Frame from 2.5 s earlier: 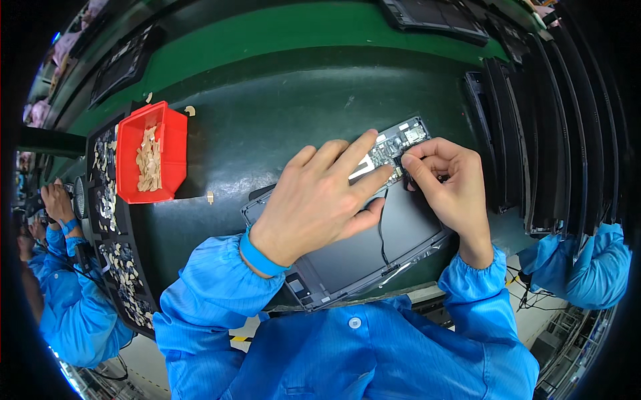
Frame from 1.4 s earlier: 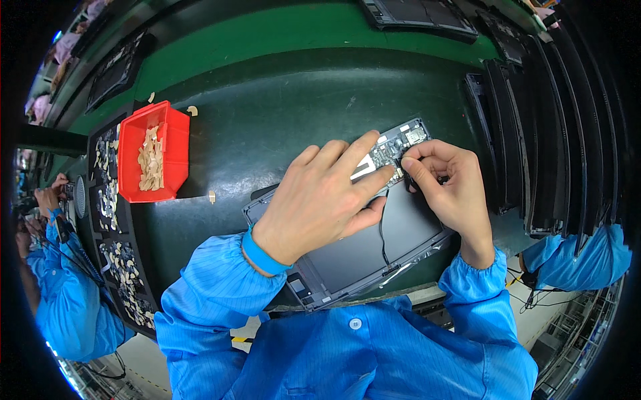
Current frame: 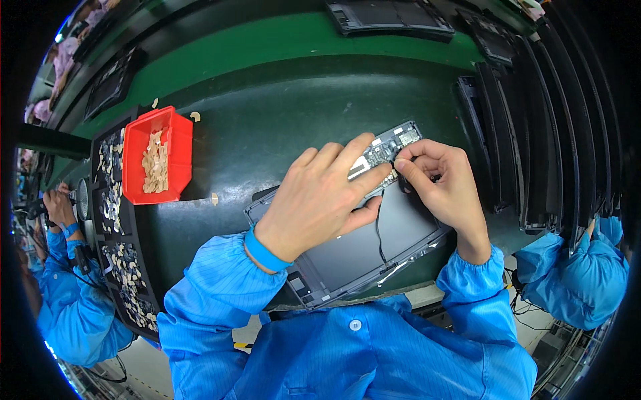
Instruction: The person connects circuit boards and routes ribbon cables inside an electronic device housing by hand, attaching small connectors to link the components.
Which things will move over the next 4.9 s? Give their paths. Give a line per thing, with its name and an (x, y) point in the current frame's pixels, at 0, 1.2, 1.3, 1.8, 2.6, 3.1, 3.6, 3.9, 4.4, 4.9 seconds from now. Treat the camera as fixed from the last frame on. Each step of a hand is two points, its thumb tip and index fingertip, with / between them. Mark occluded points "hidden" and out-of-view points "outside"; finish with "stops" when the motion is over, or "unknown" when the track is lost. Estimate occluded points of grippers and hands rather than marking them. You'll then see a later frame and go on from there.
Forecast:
open tablet housing with circuit board: (351, 225) (351, 225) (351, 225) (357, 222) (371, 226) (372, 225) (372, 224) (372, 223) (374, 218) (357, 212)
small black ribbon cable: (403, 180) (402, 180) (402, 180) (415, 180) (426, 174) (428, 178) (428, 177) (427, 172) (426, 164) hidden
left hand: (369, 198)/(385, 168) (370, 197)/(387, 169) (370, 197)/(386, 169) (371, 198)/(391, 169) (415, 186)/(420, 176) (419, 186)/(422, 176) (421, 186)/(425, 176) (421, 180)/(423, 169) (423, 176)/(423, 165) (418, 240)/(413, 172)
right hand: (401, 164)/(399, 165) (401, 167)/(402, 167) (400, 167)/(403, 165) (428, 146)/(428, 134) (447, 121)/(442, 117) (444, 124)/(439, 119) (442, 124)/(437, 118) (440, 125)/(435, 121) (424, 135)/(421, 135) (418, 156)/(420, 156)

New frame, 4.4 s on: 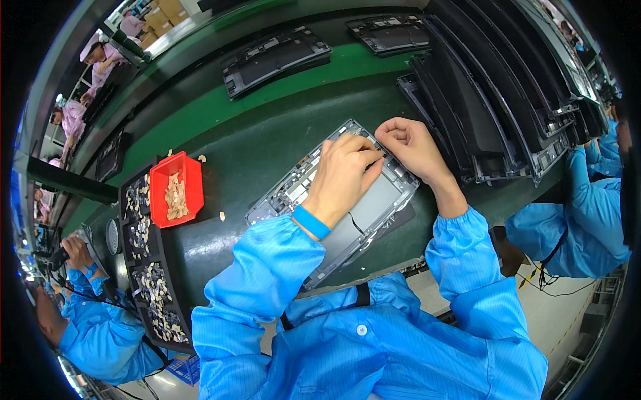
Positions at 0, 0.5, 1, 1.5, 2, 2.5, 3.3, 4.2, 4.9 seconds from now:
open tablet housing with circuit board: (335, 202) (320, 203) (307, 234) (188, 84) (115, 138) stops
open tablet housing with circuit board: (275, 60) (275, 60) (275, 60) (275, 60) (214, 85) (229, 68) (296, 191) (290, 192) (290, 192)
small black ribbon cable: hidden hidden hidden hidden hidden hidden hidden (145, 193) (223, 102)
left hand: (381, 167)/(379, 158) (395, 223)/(370, 165) (399, 238)/(388, 182) (424, 246)/(411, 228) (406, 215)/(409, 180) (402, 214)/(400, 202) (178, 229)/(174, 227) (140, 192)/(138, 187) (207, 84)/(205, 71)
right hand: (377, 135)/(376, 136) (377, 154)/(383, 154) (416, 161)/(414, 153) (379, 23)/(373, 26) (230, 52)/(245, 44) (309, 26)/(315, 29) (364, 114)/(382, 128) (378, 88)/(360, 87) (236, 124)/(222, 85)

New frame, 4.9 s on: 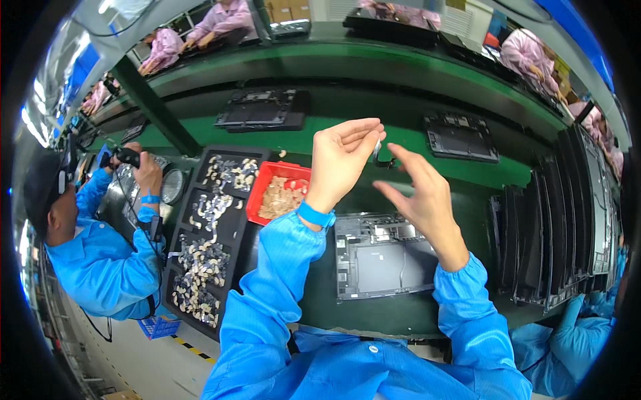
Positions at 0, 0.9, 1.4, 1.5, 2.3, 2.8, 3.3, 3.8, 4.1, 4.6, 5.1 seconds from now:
open tablet housing with circuit board: (389, 255) (389, 255) (389, 255) (389, 255) (389, 255) (389, 255) (389, 255) (396, 255) (389, 281) (384, 281) (383, 282)
small black ribbon cable: (382, 158) (419, 162) (422, 164) (427, 167) (381, 174) (368, 203) (418, 225) (458, 242) (434, 252) (425, 259) (422, 260)
left hand: (378, 135)/(376, 119) (406, 140)/(399, 122) (421, 150)/(424, 134) (421, 151)/(424, 136) (291, 173)/(286, 152) (360, 196)/(362, 187) (341, 201)/(339, 205) (425, 247)/(430, 215) (406, 271)/(416, 252) (400, 275)/(408, 256) (400, 275)/(407, 256)
right hand: (383, 182)/(392, 146) (422, 155)/(415, 143) (427, 156)/(418, 142) (430, 157)/(420, 143) (386, 181)/(375, 166) (374, 206)/(359, 195) (369, 217)/(356, 193) (459, 233)/(455, 224) (440, 250)/(440, 251) (424, 256)/(425, 257) (423, 257)/(424, 257)

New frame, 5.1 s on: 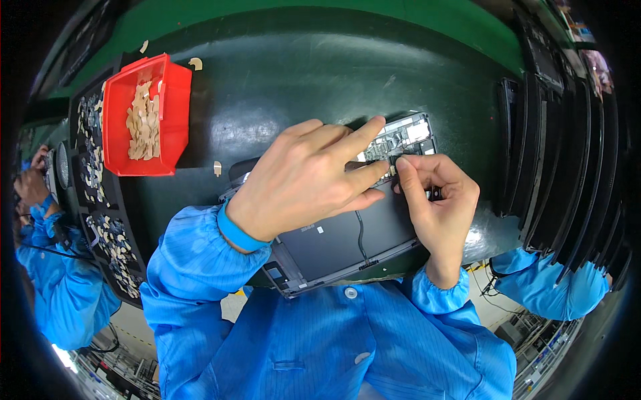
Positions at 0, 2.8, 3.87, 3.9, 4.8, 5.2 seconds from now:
open tablet housing with circuit board: (339, 208) (351, 204) (361, 146) (374, 116) (71, 57) (71, 57)
small black ribbon cable: (399, 168) (423, 170) hidden hidden hidden hidden
left hand: (364, 198)/(374, 166) (414, 190)/(422, 178) (420, 235)/(445, 204) (423, 241)/(443, 217) (411, 203)/(401, 196) (382, 188)/(375, 174)

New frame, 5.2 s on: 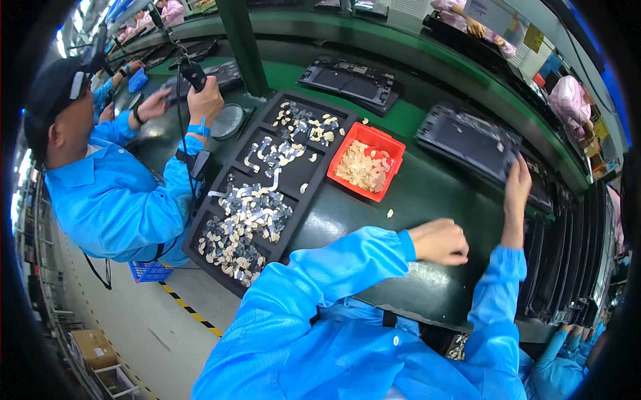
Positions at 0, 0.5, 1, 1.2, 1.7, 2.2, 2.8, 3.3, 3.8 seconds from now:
open tablet housing with circuit board: (471, 142) (437, 209) (440, 202) (441, 200) (436, 195) (433, 193) (448, 208) stops
small black ribbon cable: hidden hidden hidden hidden (321, 111) (325, 111) (469, 175) (462, 213) (458, 212)
left hand: (461, 261)/(457, 256) (324, 129)/(315, 119) (326, 120)/(321, 111) (327, 120)/(322, 113) (320, 111)/(315, 105) (323, 106)/(316, 102) (468, 161)/(466, 155) (465, 196)/(465, 182) (458, 195)/(459, 192)
right hand: (512, 159)/(513, 152) (485, 235)/(487, 222) (485, 226)/(486, 216) (490, 216)/(487, 210) (485, 207)/(484, 206) (482, 207)/(480, 206) (484, 204)/(493, 184) (467, 209)/(461, 195) (464, 210)/(459, 197)

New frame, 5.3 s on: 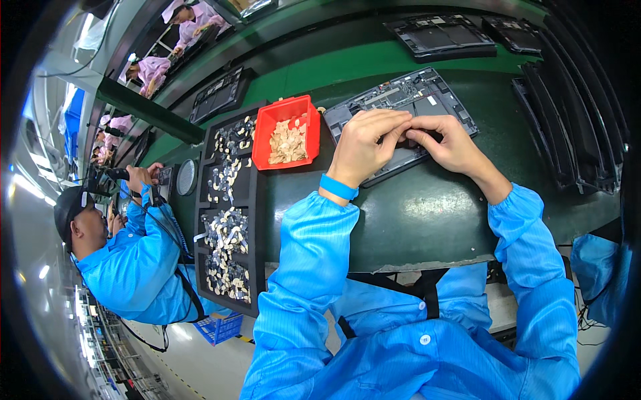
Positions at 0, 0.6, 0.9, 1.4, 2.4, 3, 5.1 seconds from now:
open tablet housing with circuit board: (399, 122) (399, 122) (399, 122) (399, 122) (426, 196) (425, 207) (420, 209)
small black ribbon cable: (409, 138) (413, 105) (405, 116) (426, 93) (470, 139) (465, 166) (458, 172)
left hand: (404, 127)/(406, 116) (325, 91)/(320, 85) (397, 113)/(398, 121) (418, 96)/(410, 102) (435, 171)/(427, 135) (449, 183)/(450, 165) (446, 182)/(443, 167)
right hand: (410, 134)/(399, 129) (419, 118)/(410, 103) (410, 119)/(399, 109) (436, 87)/(432, 73) (480, 141)/(470, 144) (467, 163)/(468, 164) (459, 161)/(460, 164)

